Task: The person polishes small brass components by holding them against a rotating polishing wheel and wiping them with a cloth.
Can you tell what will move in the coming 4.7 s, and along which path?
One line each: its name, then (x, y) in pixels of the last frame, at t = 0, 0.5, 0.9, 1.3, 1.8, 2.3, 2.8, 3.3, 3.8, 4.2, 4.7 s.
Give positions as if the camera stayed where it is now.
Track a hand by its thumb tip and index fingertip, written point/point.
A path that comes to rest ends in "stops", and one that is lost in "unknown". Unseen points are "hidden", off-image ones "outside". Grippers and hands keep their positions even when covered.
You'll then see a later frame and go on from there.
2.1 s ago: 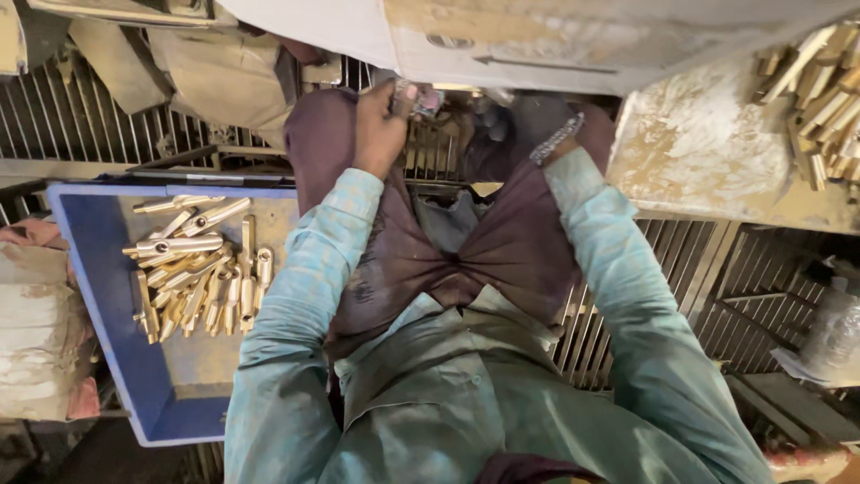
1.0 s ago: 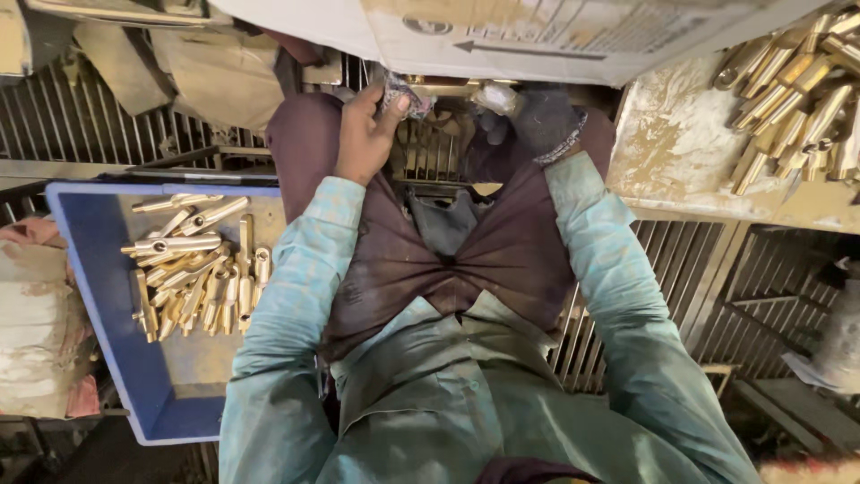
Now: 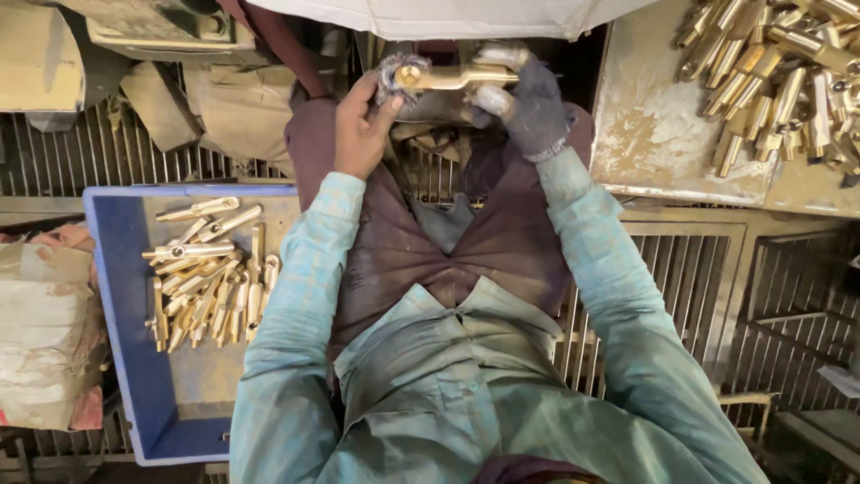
patterned cloth rag: (399, 75) (390, 81) (396, 86) (402, 85) (402, 84) (411, 82) (415, 92) (441, 66) (319, 128) (227, 175) (448, 138)
brass component with eye: (454, 77) (435, 73) (432, 81) (440, 86) (453, 96) (448, 71) (437, 77) (466, 91) hidden hidden hidden
left hand: (401, 99)/(392, 72) (391, 87)/(389, 74) (393, 73)/(393, 82) (400, 72)/(397, 66) (400, 108)/(397, 84) (409, 88)/(408, 69) (411, 87)/(420, 84) (426, 106)/(415, 82) (275, 224)/(266, 222) (237, 174)/(232, 171) (430, 150)/(429, 127)
right hand: (479, 96)/(487, 63) (479, 90)/(470, 76) (482, 78)/(477, 61) (498, 93)/(493, 73) (471, 117)/(487, 79) (474, 72)/(480, 52) (475, 83)/(470, 77) (466, 119)/(455, 101) (525, 140)/(534, 113) (703, 159)/(720, 162) (649, 171)/(633, 141)

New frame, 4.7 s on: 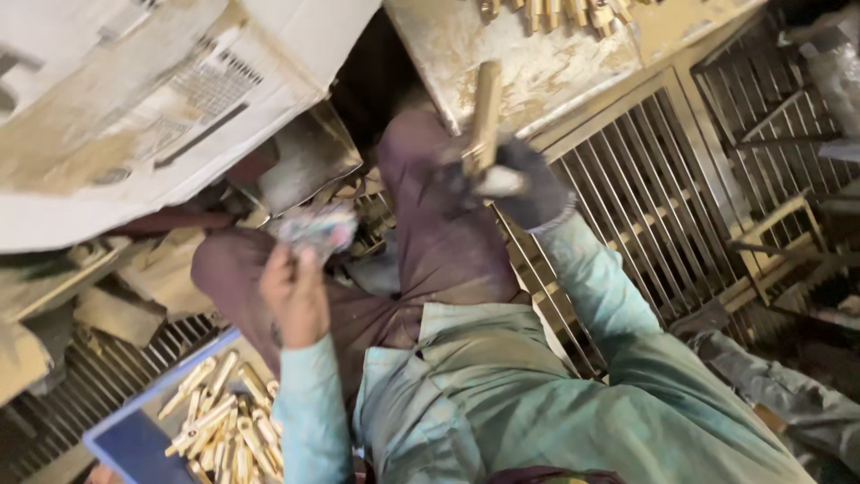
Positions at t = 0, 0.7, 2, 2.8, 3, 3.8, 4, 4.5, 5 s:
patterned cloth rag: (316, 230) (287, 197) (297, 186) (302, 202) (297, 174) (292, 179) (289, 184) (288, 257) (233, 179)
brass component with eye: (484, 121) (306, 212) (301, 204) (316, 220) (308, 191) (293, 184) (291, 195) (319, 245) (279, 174)
left hand: (304, 251)/(295, 231) (289, 211)/(283, 192) (283, 190)/(294, 177) (299, 224)/(293, 195) (294, 187)/(295, 166) (293, 181)/(306, 187) (286, 188)/(300, 190) (300, 262)/(292, 246) (241, 172)/(244, 168)
right hand: (479, 171)/(460, 146) (322, 264)/(310, 234) (277, 241)/(278, 241) (323, 275)/(307, 231) (311, 239)/(305, 215) (261, 191)/(269, 208) (259, 212)/(278, 226) (341, 281)/(328, 230) (280, 191)/(278, 173)

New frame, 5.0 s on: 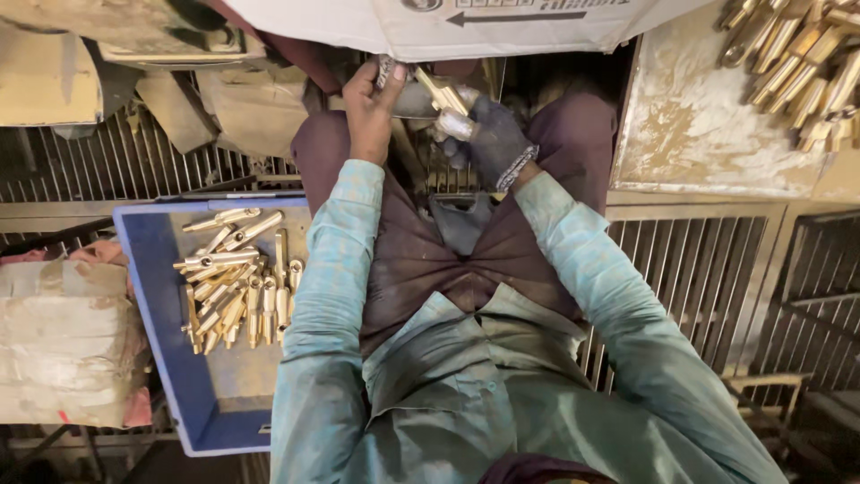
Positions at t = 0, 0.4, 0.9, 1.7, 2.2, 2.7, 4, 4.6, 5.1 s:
patterned cloth rag: (386, 71) (384, 74) (382, 76) (383, 72) (384, 88) (385, 105) (374, 65) (415, 105) (418, 103)
brass component with eye: (438, 93) (448, 88) (444, 90) (446, 98) (450, 86) (443, 124) (436, 89) (477, 105) (462, 90)
left hand: (400, 70)/(400, 66) (397, 70)/(390, 61) (400, 69)/(393, 65) (393, 80)/(389, 62) (400, 63)/(384, 48) (393, 128)/(386, 99) (393, 69)/(389, 55) (417, 129)/(408, 99) (418, 95)/(421, 94)
right hand: (443, 114)/(439, 92) (446, 91)/(446, 95) (449, 103)/(447, 107) (461, 122)/(455, 95) (455, 91)/(445, 89) (469, 153)/(464, 114) (450, 114)/(440, 109) (503, 122)/(508, 101) (501, 83)/(502, 60)

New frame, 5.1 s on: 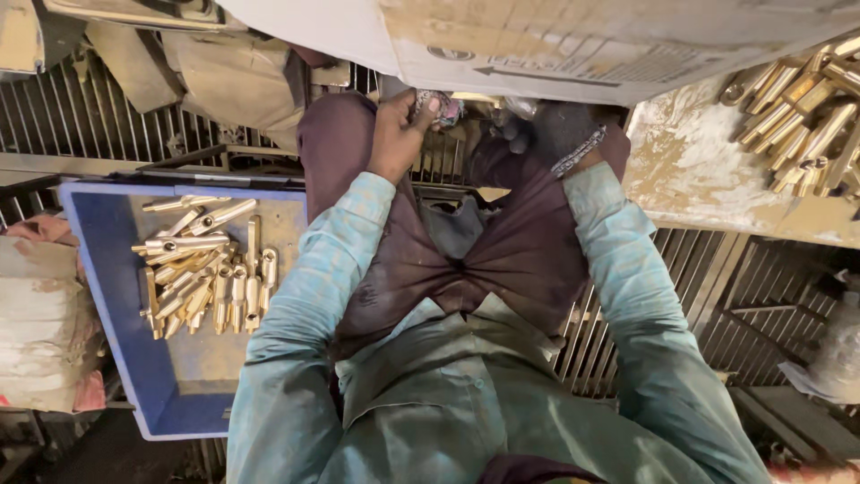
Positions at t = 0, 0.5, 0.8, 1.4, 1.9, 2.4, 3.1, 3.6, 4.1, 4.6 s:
patterned cloth rag: (435, 109) (445, 109) (442, 133) (427, 101) (430, 107) (442, 113) (426, 109) (434, 108) (439, 115) (446, 130)
brass component with eye: (481, 100) (498, 106) (513, 148) (475, 97) (478, 94) (506, 121) (469, 101) (489, 102) (488, 114) (510, 159)
left hand: (437, 102)/(438, 100) (447, 114)/(447, 99) (443, 166)/(432, 123) (430, 109)/(429, 89) (433, 97)/(433, 99) (444, 140)/(433, 106) (427, 111)/(425, 103) (438, 115)/(427, 100) (441, 116)/(439, 109) (438, 161)/(440, 119)
right hand: (520, 97)/(525, 72) (523, 117)/(520, 114) (546, 174)/(558, 116) (508, 105)/(510, 92) (521, 101)/(523, 79) (532, 147)/(538, 109) (510, 105)/(510, 102) (517, 119)/(521, 108) (516, 135)/(519, 116) (530, 189)/(545, 151)

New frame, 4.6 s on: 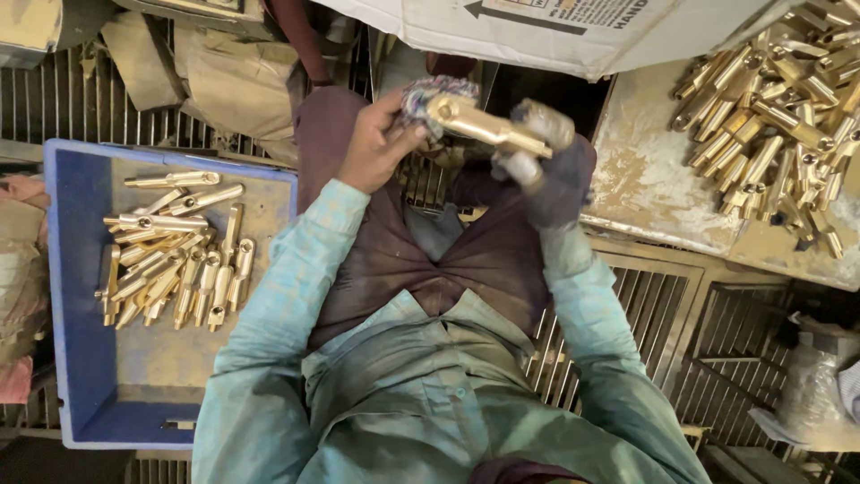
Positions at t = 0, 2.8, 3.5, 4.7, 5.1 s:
patterned cloth rag: (433, 102) (259, 211) (272, 226) (450, 192) (439, 139)
brass component with eye: (489, 128) (293, 197) hidden hidden hidden
brass component with eye: hidden hidden hidden (490, 211) (456, 166)
left hand: (424, 129)/(427, 93) (272, 221)/(262, 191) (287, 239)/(275, 215) (446, 201)/(447, 177) (445, 159)/(440, 124)
right hand: (506, 151)/(521, 119) (697, 58)/(697, 63) (661, 149)/(673, 148) (486, 260)/(478, 229) (448, 214)/(441, 189)

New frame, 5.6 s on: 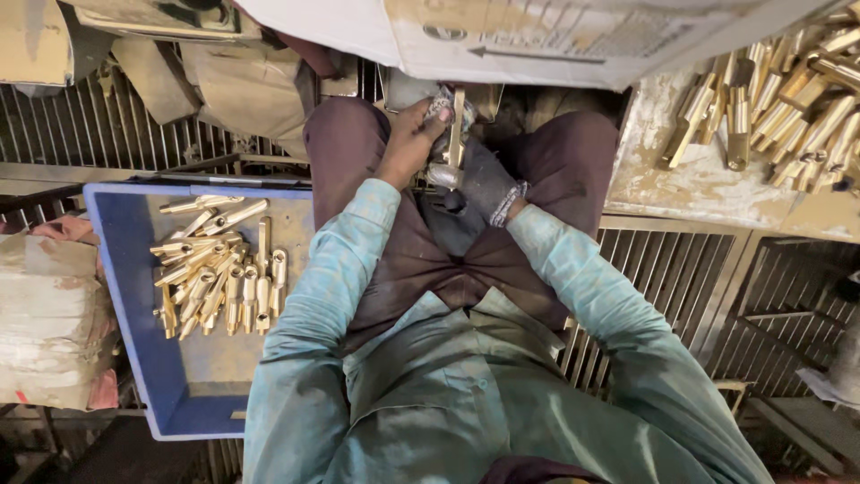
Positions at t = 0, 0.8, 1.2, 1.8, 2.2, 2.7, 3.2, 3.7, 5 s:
patterned cloth rag: (449, 112) (465, 133) (437, 113) (422, 96) (453, 166) (465, 156) (439, 105) (426, 97) (398, 62)
brass component with eye: (456, 130) (476, 157) (446, 135) (437, 109) (466, 202) (471, 182) (447, 125) (440, 110) (450, 94)
left hand: (448, 113)/(451, 107) (456, 148)/(454, 114) (439, 111)/(444, 109) (420, 97)/(432, 99) (449, 177)/(456, 159) (458, 176)/(458, 135) (443, 109)/(445, 108) (423, 93)/(435, 105) (416, 60)/(412, 42)
right hand: (435, 173)/(443, 154) (452, 201)/(453, 156) (429, 182)/(428, 162) (421, 103)/(412, 133) (451, 265)/(442, 216) (454, 237)/(461, 173) (425, 168)/(439, 149) (432, 141)/(420, 133) (456, 119)/(449, 97)

